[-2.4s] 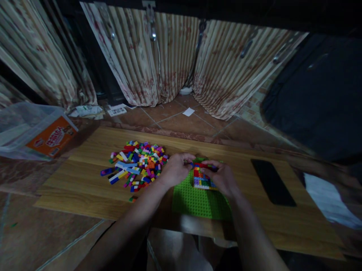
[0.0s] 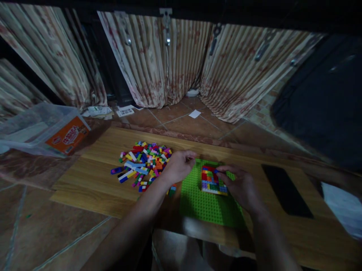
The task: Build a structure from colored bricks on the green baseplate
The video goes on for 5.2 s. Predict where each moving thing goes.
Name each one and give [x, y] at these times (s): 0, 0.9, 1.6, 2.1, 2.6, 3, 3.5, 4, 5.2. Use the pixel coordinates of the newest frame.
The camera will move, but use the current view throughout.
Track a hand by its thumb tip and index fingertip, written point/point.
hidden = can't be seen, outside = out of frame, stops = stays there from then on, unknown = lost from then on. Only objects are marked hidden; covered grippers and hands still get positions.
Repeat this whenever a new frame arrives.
small green brick: [171, 193] [171, 193] [171, 193] [171, 193] [171, 193] [174, 188] [187, 174] [198, 164] [203, 164]
left hand: [194, 161]/[199, 157] [199, 167]/[204, 163] [194, 161]/[200, 157] [166, 139]/[168, 136] [164, 141]/[166, 137] [166, 142]/[169, 139] [189, 165]/[188, 171] [199, 169]/[200, 163] [203, 167]/[205, 164]
right hand: [219, 172]/[216, 171] [220, 168]/[219, 166] [212, 169]/[211, 168] [205, 170]/[202, 169] [170, 198]/[170, 186] [176, 192]/[171, 185] [189, 179]/[184, 168] [200, 171]/[201, 162] [221, 175]/[218, 174]

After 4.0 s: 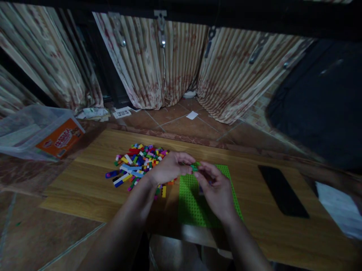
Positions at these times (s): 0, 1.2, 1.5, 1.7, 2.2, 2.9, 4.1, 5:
small green brick: [195, 166] [200, 167] [199, 166] [198, 167] [199, 167] [211, 171] [205, 174] hidden
left hand: [196, 172]/[197, 165] [200, 170]/[203, 166] [199, 169]/[202, 166] [198, 170]/[201, 167] [198, 171]/[203, 169] [209, 172]/[212, 170] [205, 174]/[207, 171] [202, 176]/[207, 172]
right hand: [197, 174]/[198, 164] [219, 177]/[216, 175] [215, 176]/[215, 175] [214, 175]/[215, 172] [212, 177]/[213, 172] [215, 173]/[211, 170] [220, 178]/[218, 173] [215, 171]/[214, 170]

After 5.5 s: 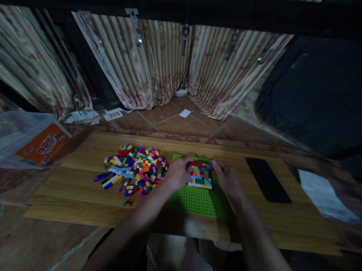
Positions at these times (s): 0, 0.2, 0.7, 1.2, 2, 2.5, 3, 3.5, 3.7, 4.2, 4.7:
small light blue brick: hidden hidden hidden [158, 178] [161, 170] [213, 161] [212, 170] stops
left hand: [191, 168]/[195, 161] [189, 167]/[193, 160] [162, 145]/[166, 140] [143, 140]/[147, 139] [143, 139]/[147, 138] [167, 147]/[172, 146] [187, 163]/[190, 160] [187, 164]/[191, 161] [187, 164]/[191, 162] [188, 165]/[192, 163] [190, 166]/[195, 164]
right hand: [212, 161]/[206, 166] [211, 161]/[207, 163] [192, 167]/[190, 165] [164, 179]/[160, 177] [162, 173]/[159, 168] [212, 164]/[212, 162] [212, 172]/[210, 170] [209, 171]/[209, 168] [211, 171]/[209, 169] stops

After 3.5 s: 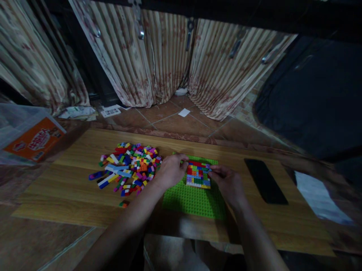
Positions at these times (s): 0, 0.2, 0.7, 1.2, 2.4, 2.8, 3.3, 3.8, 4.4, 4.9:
left hand: [186, 164]/[190, 161] [187, 164]/[190, 162] [187, 165]/[191, 163] [189, 166]/[194, 164] [115, 152]/[121, 145] [116, 158]/[125, 153] [113, 148]/[118, 142] [119, 149]/[124, 146] [122, 149]/[124, 146] [118, 157]/[125, 149]
right hand: [209, 171]/[208, 169] [210, 171]/[209, 170] [211, 172]/[208, 169] [211, 171]/[208, 172] [205, 172]/[205, 170] [199, 171]/[200, 169] [199, 171]/[199, 169] [205, 168]/[202, 167] [220, 165]/[216, 164] [215, 167]/[214, 166]

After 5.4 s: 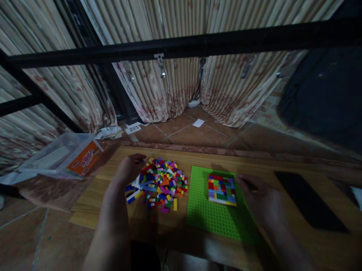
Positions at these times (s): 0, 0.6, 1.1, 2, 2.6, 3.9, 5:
small violet brick: hidden hidden hidden hidden hidden [171, 164] [225, 185]
left hand: [145, 163]/[147, 158] [230, 187]/[240, 180] [225, 187]/[235, 173] [225, 186]/[230, 167] [171, 158]/[173, 149] [173, 164]/[174, 165] [225, 188]/[231, 186]
right hand: [239, 180]/[238, 179] [240, 180]/[233, 179] [234, 184]/[229, 180] [231, 183]/[228, 181] [237, 180]/[235, 182] [237, 177]/[236, 177] [240, 177]/[234, 175]

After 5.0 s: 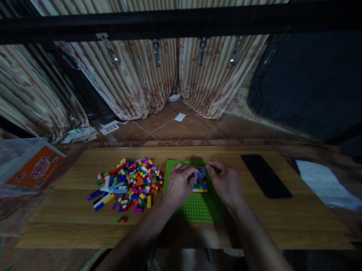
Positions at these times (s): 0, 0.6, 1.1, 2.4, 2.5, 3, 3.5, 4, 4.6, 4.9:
small pink brick: hidden hidden hidden [143, 161] [151, 162] [183, 167] [190, 167] [189, 166] [181, 162] [181, 162]
left hand: [196, 178]/[201, 175] [193, 178]/[194, 166] [194, 178]/[193, 166] [146, 166]/[148, 166] [154, 166]/[153, 166] [186, 171]/[185, 169] [190, 169]/[191, 168] [190, 167]/[191, 166] [183, 164]/[185, 161] [182, 163]/[184, 160]
right hand: [208, 165]/[204, 165] [197, 171]/[200, 171] [197, 173]/[202, 172] [201, 170]/[204, 171] [204, 166]/[205, 166] [185, 170]/[183, 169] [193, 166]/[190, 168] [201, 163]/[200, 165] [199, 170]/[196, 167] [200, 169]/[194, 169]

